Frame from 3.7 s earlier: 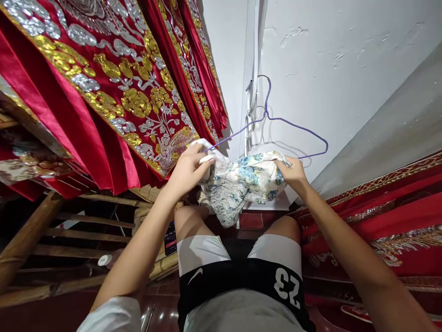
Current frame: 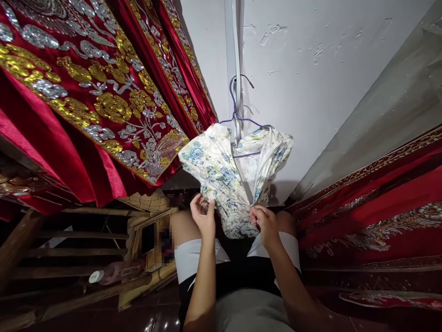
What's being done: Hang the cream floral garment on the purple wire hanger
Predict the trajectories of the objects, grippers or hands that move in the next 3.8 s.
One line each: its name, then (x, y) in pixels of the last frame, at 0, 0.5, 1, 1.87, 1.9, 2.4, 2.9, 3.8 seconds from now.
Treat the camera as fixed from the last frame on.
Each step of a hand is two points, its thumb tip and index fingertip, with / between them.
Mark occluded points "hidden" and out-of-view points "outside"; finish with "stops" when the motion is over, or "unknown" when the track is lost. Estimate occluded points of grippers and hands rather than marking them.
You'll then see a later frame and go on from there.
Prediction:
cream floral garment: (233, 177) (245, 173) (241, 177) (239, 168) (241, 168) (252, 199) (251, 219) (235, 187)
left hand: (216, 201)/(205, 196) (248, 216)/(248, 219) (245, 201)/(242, 195) (174, 166)/(183, 166) (179, 172)/(186, 172) (233, 195)/(235, 205) (242, 192)/(248, 200) (202, 168)/(198, 177)
right hand: (251, 208)/(250, 218) (246, 185)/(244, 195) (245, 142)/(245, 153) (244, 197)/(245, 206) (245, 198)/(246, 207) (250, 200)/(250, 209) unknown

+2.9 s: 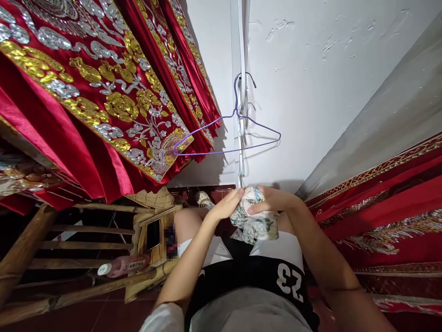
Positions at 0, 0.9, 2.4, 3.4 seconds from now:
cream floral garment: (254, 218) (239, 186) (254, 178) (188, 232)
purple wire hanger: (233, 132) (248, 135) (242, 128) (190, 190)
left hand: (246, 191)/(252, 199) (206, 166)/(202, 176) (208, 135)/(197, 148) (214, 133)/(224, 160)

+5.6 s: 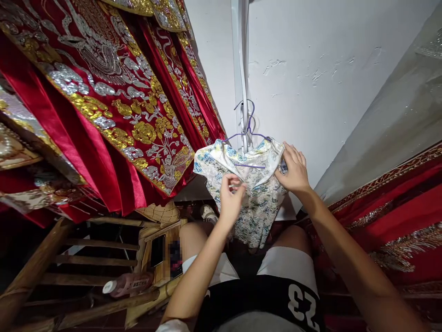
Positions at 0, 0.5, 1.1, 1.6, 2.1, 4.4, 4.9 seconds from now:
cream floral garment: (245, 186) (245, 178) (243, 181) (242, 184) (252, 177) (257, 183) (272, 207)
left hand: (246, 189)/(240, 186) (239, 175)/(237, 178) (245, 203)/(241, 207) (231, 207)/(236, 200) (254, 217)/(253, 218) (219, 182)/(221, 178) (255, 204)/(257, 210)
right hand: (276, 170)/(276, 148) (248, 191)/(248, 189) (254, 205)/(252, 215) (253, 206)/(254, 218) (249, 211)/(250, 220) (259, 212)/(260, 218) (272, 204)/(268, 212)

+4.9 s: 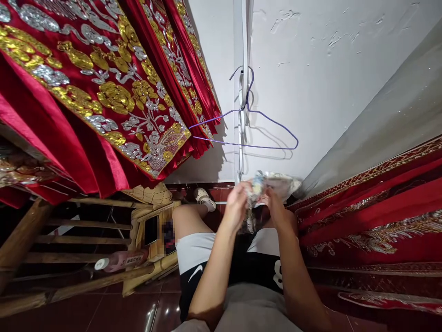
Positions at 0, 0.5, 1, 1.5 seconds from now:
cream floral garment: (266, 192) (253, 194) (264, 219) (232, 190)
left hand: (249, 189)/(251, 195) (269, 213)/(273, 217) (255, 211)/(260, 207) (214, 183)/(203, 180)
right hand: (266, 189)/(261, 197) (270, 166)/(259, 181) (258, 213)/(269, 213) (254, 149)/(253, 153)

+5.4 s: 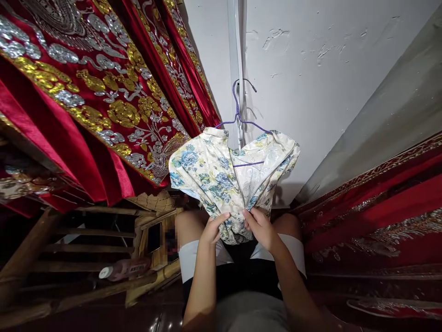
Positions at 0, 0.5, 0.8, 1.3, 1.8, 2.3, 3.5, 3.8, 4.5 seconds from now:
cream floral garment: (231, 180) (230, 177) (238, 175) (244, 176) (241, 181) (234, 175) (251, 195) (257, 222) (252, 200)
right hand: (243, 211)/(246, 223) (245, 211)/(249, 226) (241, 213)/(241, 223) (239, 136)/(241, 149) (240, 142)/(242, 156) (243, 154)/(237, 164) (263, 205)/(271, 218) (262, 183)/(244, 203) (261, 169)/(253, 152)

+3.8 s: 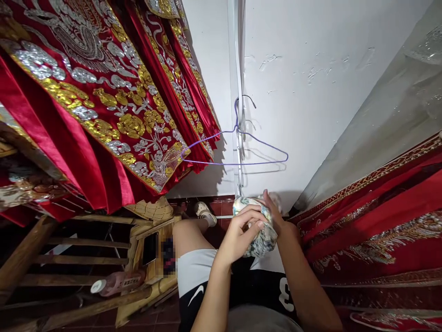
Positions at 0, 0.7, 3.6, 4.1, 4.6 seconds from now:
cream floral garment: (257, 229) (252, 207) (251, 176) (205, 238) (228, 184)
purple wire hanger: (236, 148) (236, 148) (235, 128) (188, 206) (256, 146)
left hand: (265, 222)/(267, 226) (235, 222)/(232, 229) (190, 155)/(193, 152) (193, 158)/(204, 179) (207, 177)/(221, 180)
right hand: (261, 190)/(244, 210) (259, 176)/(252, 160) (313, 125)/(295, 122) (239, 222)/(228, 181) (273, 169)/(282, 146)

